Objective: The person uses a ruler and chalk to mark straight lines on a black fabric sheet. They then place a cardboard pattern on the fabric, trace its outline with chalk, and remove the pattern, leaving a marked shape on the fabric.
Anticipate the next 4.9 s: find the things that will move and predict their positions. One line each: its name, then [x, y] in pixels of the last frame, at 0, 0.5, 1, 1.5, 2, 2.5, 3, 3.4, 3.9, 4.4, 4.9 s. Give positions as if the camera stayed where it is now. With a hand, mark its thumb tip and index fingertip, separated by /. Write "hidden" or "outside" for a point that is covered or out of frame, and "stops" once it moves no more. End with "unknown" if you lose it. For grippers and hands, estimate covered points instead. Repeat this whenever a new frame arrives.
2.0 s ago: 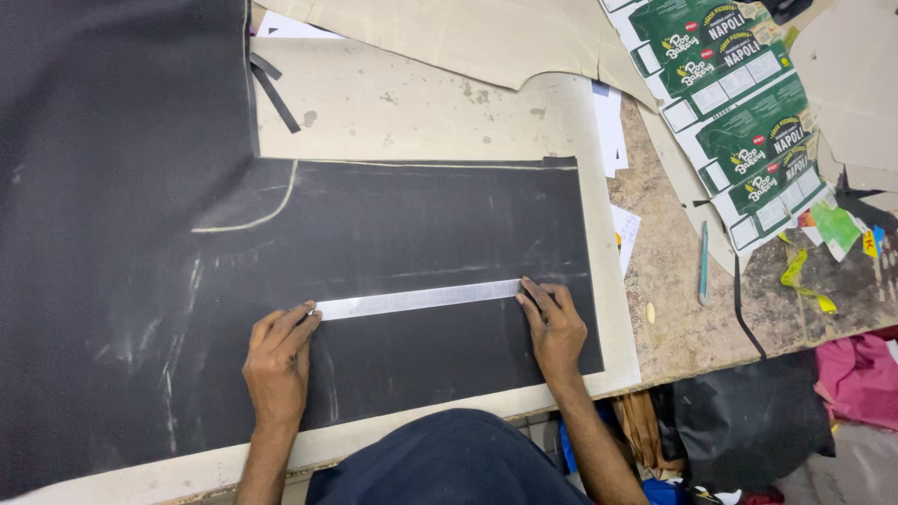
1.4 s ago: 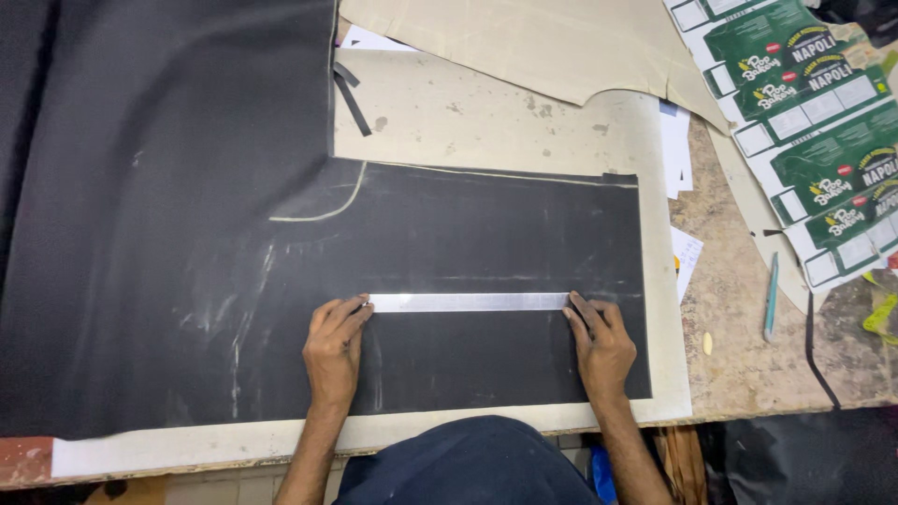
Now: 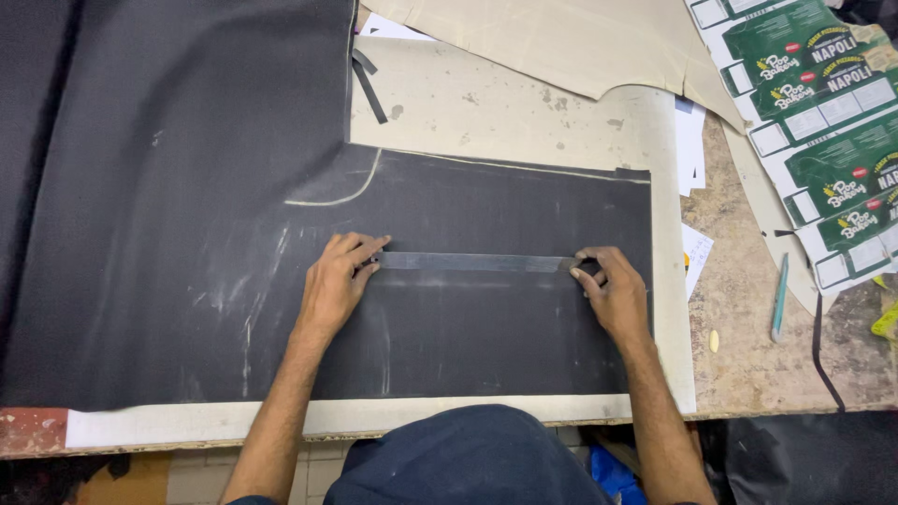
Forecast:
steel ruler: [474, 262] [477, 256] [475, 262] [477, 263] [474, 263] [475, 263] [470, 262] [476, 260] [488, 265] [499, 265] [496, 273]
left hand: [377, 270]/[386, 247] [366, 260]/[388, 253] [366, 261]/[383, 260] [365, 264]/[382, 258] [367, 261]/[379, 253] [368, 260]/[382, 257] [369, 263]/[380, 257] [366, 265]/[390, 257] [406, 266]/[453, 246] [433, 250]/[503, 258] [437, 251]/[502, 267]
right hand: [575, 274]/[581, 257] [580, 275]/[578, 258] [579, 276]/[572, 266] [579, 276]/[574, 267] [577, 275]/[571, 267] [573, 275]/[569, 267] [569, 273]/[565, 266] [574, 273]/[572, 263] [574, 276]/[572, 267] [758, 310]/[775, 283] [795, 292]/[810, 284]

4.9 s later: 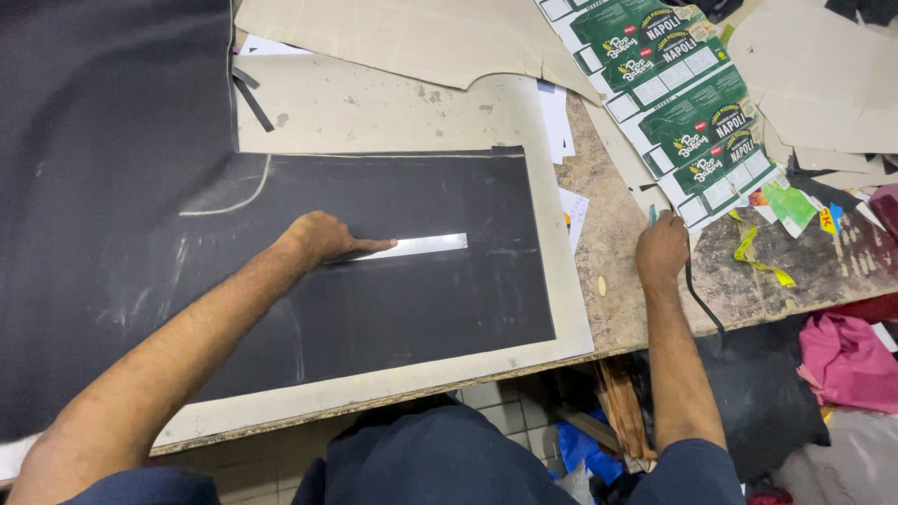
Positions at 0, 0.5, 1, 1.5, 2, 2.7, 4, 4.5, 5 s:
steel ruler: [386, 248] [380, 244] [383, 255] [381, 254] [360, 246] [372, 250] [334, 205] [312, 190] [312, 190]
teal utility knife: [654, 233] [529, 241] [341, 268] [343, 266] [359, 262] [536, 247] [341, 383] [272, 357] [240, 406]
left hand: [326, 235]/[390, 242] [339, 236]/[392, 242] [385, 254]/[364, 246] [387, 253]/[366, 249] [342, 246]/[376, 246] [316, 231]/[387, 241] [272, 186]/[274, 178] [204, 259]/[219, 225] [189, 226]/[204, 209]
right hand: [653, 227]/[663, 219] [526, 244]/[518, 237] [288, 273]/[279, 265] [285, 269]/[275, 261] [305, 266]/[302, 258] [524, 248]/[506, 239] [311, 388]/[317, 365] [236, 363]/[244, 337] [217, 407]/[217, 380]

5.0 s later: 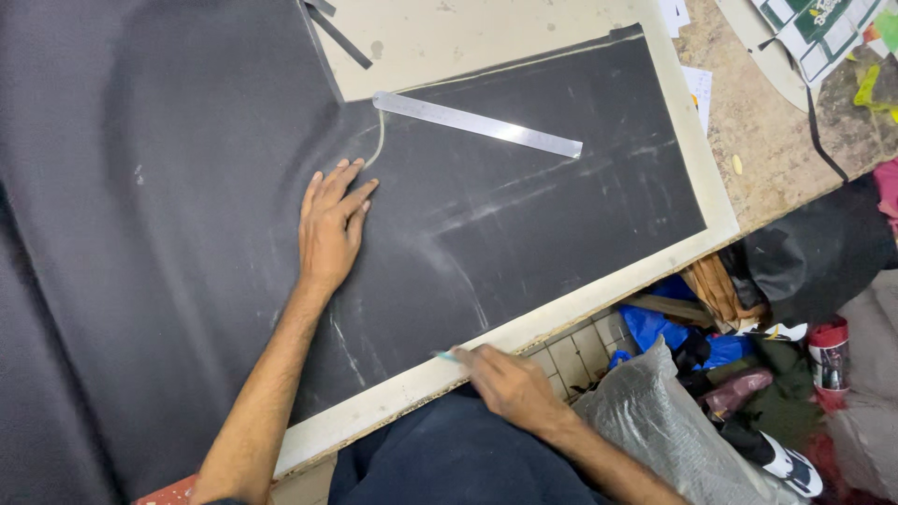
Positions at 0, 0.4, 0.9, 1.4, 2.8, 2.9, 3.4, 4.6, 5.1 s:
steel ruler: [478, 125] [487, 116] [493, 157] [498, 375] [515, 412] stops
teal utility knife: [460, 361] [578, 310] [594, 343] [530, 411] [527, 401] [525, 398] [526, 396] [499, 342] [489, 331]
left hand: [366, 203]/[376, 180] [459, 136]/[477, 103] [476, 138]/[476, 134] [488, 361]/[500, 334] [491, 361]/[476, 330] stops
right hand: [470, 368]/[460, 344] [569, 307]/[574, 293] [584, 334]/[594, 315] [516, 412]/[517, 411] [512, 412]/[512, 411] [513, 412]/[512, 410] [512, 409]/[512, 409] [500, 352]/[501, 327] [493, 340]/[491, 313]

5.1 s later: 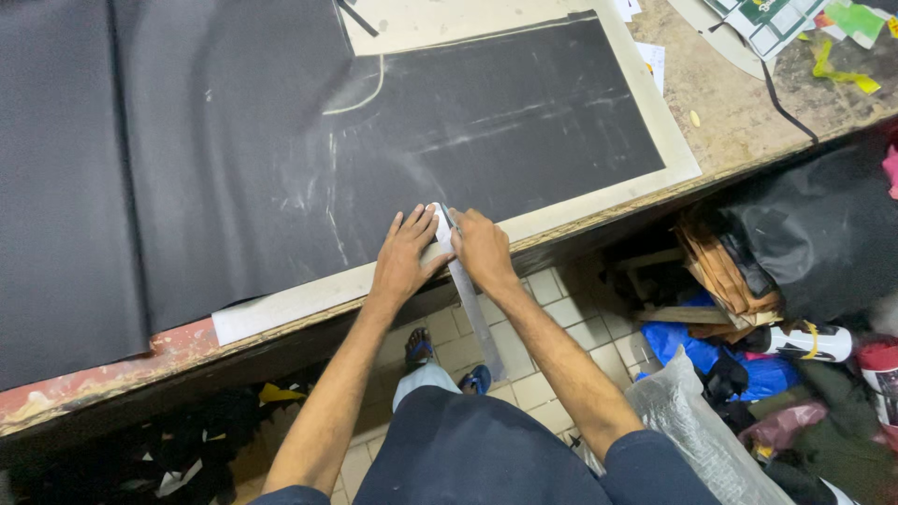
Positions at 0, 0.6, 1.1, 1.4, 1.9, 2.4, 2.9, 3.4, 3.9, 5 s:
steel ruler: [467, 295] [466, 293] [470, 291] [461, 253] [452, 227] [452, 222] stops
teal utility knife: [450, 224] [470, 266] [498, 331] [496, 284] [494, 268] [504, 278] [503, 278] [503, 276] [503, 232] [423, 161]
left hand: [452, 257]/[436, 217] [451, 262]/[436, 215] [455, 262]/[436, 215] [442, 231]/[422, 193] [436, 203]/[413, 167] [434, 192]/[411, 157] [437, 197]/[413, 156] stops
right hand: [453, 231]/[453, 210] [466, 268]/[463, 248] [480, 338]/[482, 333] [486, 293]/[485, 294] [481, 268]/[481, 273] [489, 277]/[491, 286] [487, 276]/[489, 284] [487, 275]/[489, 284] [509, 242]/[508, 225] [428, 170]/[425, 151]

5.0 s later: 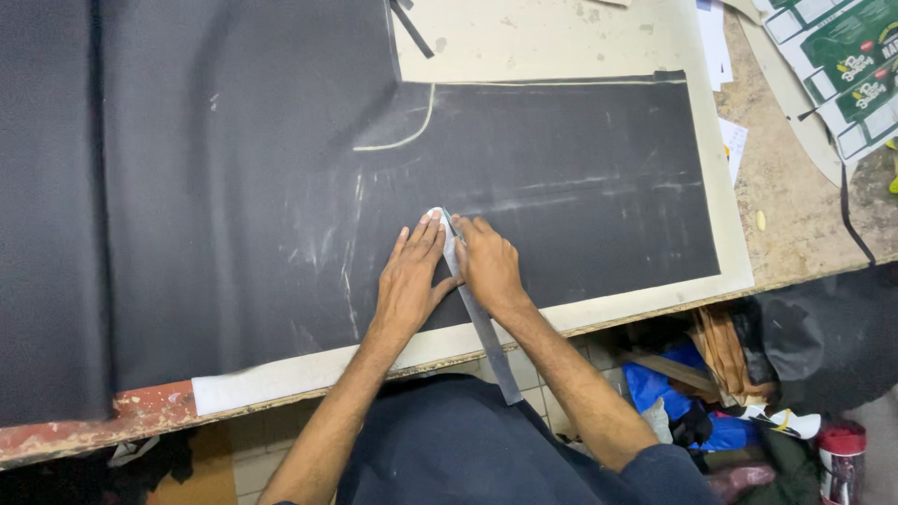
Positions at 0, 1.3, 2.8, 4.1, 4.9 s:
steel ruler: [476, 307] [468, 303] [429, 305] [415, 307] [679, 119]
teal utility knife: [453, 230] [502, 289] [776, 264] outside [722, 167]
rectangular black fabric piece: hidden [594, 249] [647, 239] [772, 188] [780, 192]
left hand: [460, 283]/[442, 225] [453, 283]/[444, 238] [438, 295]/[429, 259] [419, 300]/[401, 298] [566, 143]/[555, 122]
right hand: [457, 242]/[457, 218] [513, 303]/[513, 277] [767, 259]/[767, 256] outside [742, 168]/[738, 166]

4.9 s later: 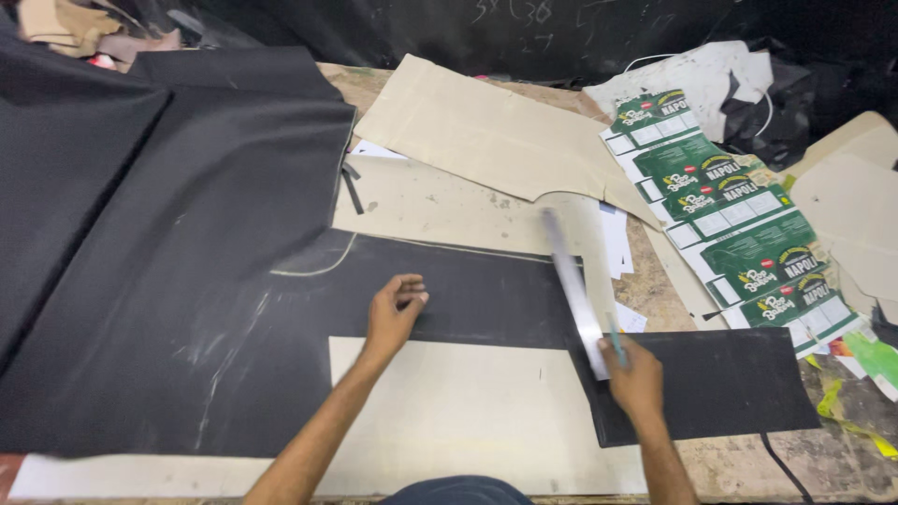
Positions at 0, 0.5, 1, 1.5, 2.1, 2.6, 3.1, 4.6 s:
steel ruler: [575, 295] [663, 297] stops
teal utility knife: [617, 344] [697, 274] [738, 193] [845, 124] [621, 403] [726, 428] [818, 459] [818, 459]
rectangular black fabric piece: [699, 384] [699, 384] [699, 384] [699, 384] [699, 384] [699, 384] [699, 384] [679, 376]
cardboard pattern with green printed side: [720, 222] [707, 202] [705, 143] [663, 155] [500, 362] [471, 338] [465, 337] [407, 333]
left hand: [424, 294]/[420, 276] [506, 257]/[509, 243] [404, 307]/[410, 297] [443, 292]/[425, 256] [417, 400]/[412, 386] [419, 398]/[395, 380] [424, 409]/[394, 393] [384, 417]/[348, 414]
right hand: [602, 343]/[607, 342] [699, 301]/[710, 286] [761, 209]/[761, 208] [790, 144]/[789, 132] [587, 384]/[590, 376] [653, 389]/[646, 360] outside [804, 365]/[826, 357]

